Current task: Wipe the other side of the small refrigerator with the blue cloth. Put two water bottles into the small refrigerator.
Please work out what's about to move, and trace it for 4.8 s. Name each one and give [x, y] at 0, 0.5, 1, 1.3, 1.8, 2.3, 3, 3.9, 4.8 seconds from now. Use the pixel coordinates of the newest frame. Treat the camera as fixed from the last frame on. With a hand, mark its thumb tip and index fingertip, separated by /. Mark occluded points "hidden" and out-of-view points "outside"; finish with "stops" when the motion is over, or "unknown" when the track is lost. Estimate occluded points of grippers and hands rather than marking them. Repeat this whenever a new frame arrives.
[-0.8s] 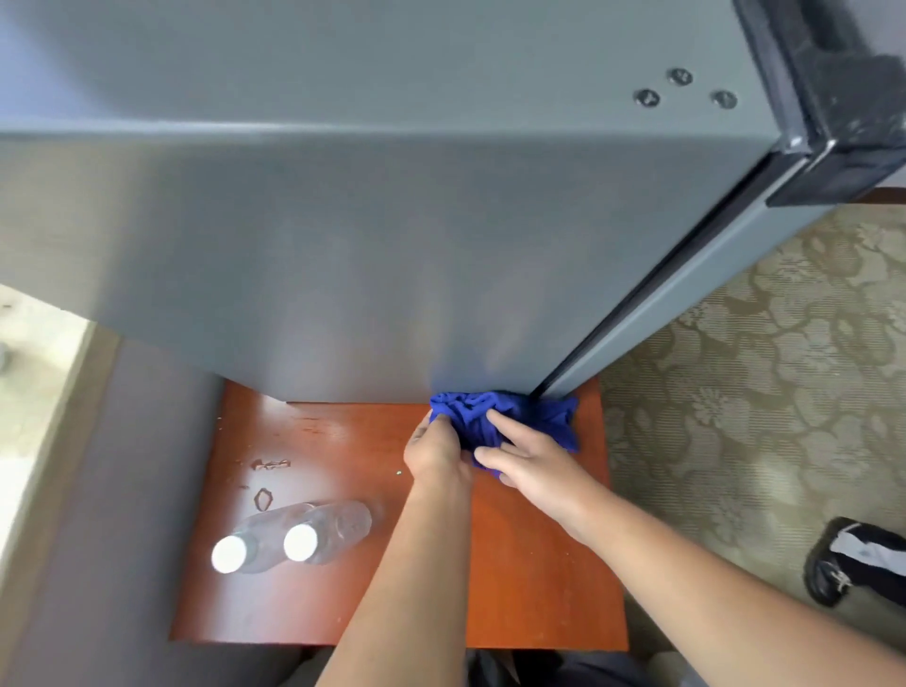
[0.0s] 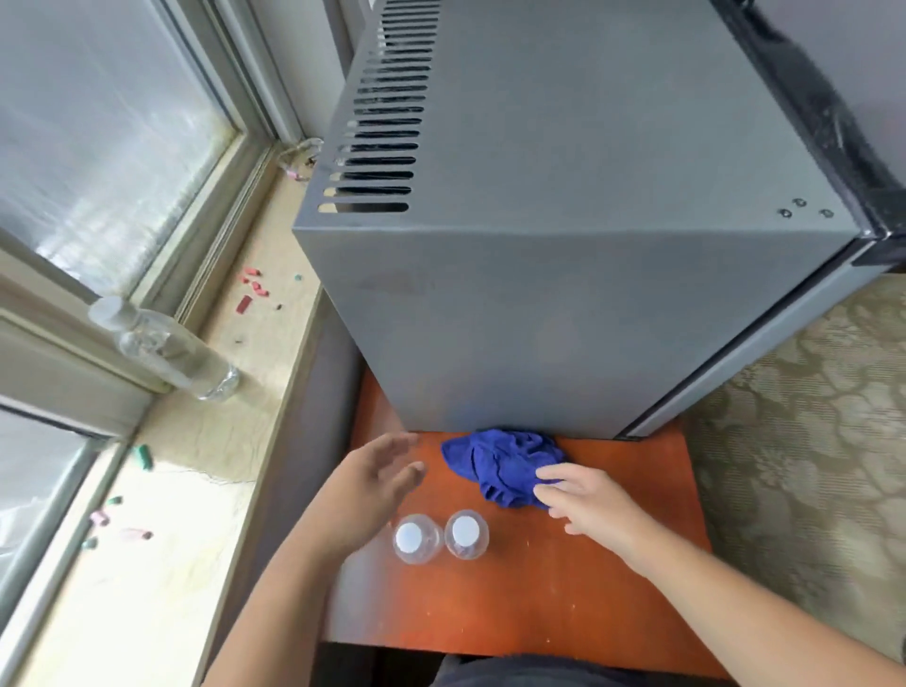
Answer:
clear water bottle with white cap: [416, 538] [436, 531] [710, 522] [872, 444] outside outside outside [676, 303] hidden
clear water bottle with white cap: [467, 534] [479, 515] [769, 445] outside outside outside outside [707, 247] hidden
small refrigerator door: [793, 305] [793, 305] [793, 305] [793, 305] [800, 173] [796, 217] [835, 197] [712, 187] [712, 187]
left hand: [423, 465]/[423, 440] [449, 538]/[451, 520] [779, 442]/[755, 403] outside outside outside outside [680, 277]/[645, 271] unknown
right hand: [533, 492]/[531, 474] [465, 537]/[455, 497] [800, 429]/[782, 396] outside outside outside outside [700, 249]/[712, 244] unknown

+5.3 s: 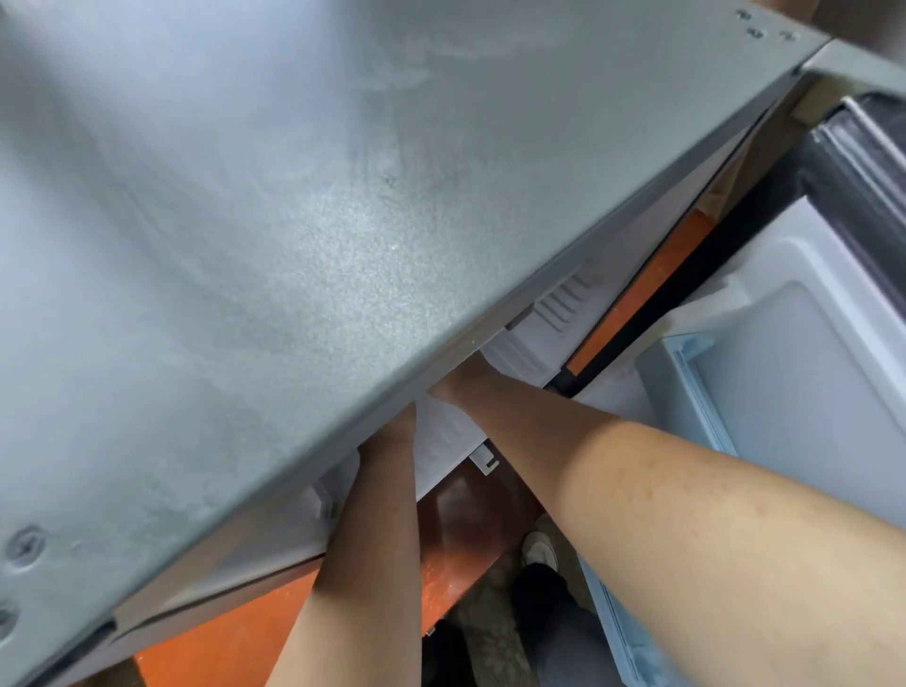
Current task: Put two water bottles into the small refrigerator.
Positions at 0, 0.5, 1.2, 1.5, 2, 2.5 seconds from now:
small refrigerator door: [786, 397] [786, 397] [786, 397] [786, 397] [578, 438] [475, 364]

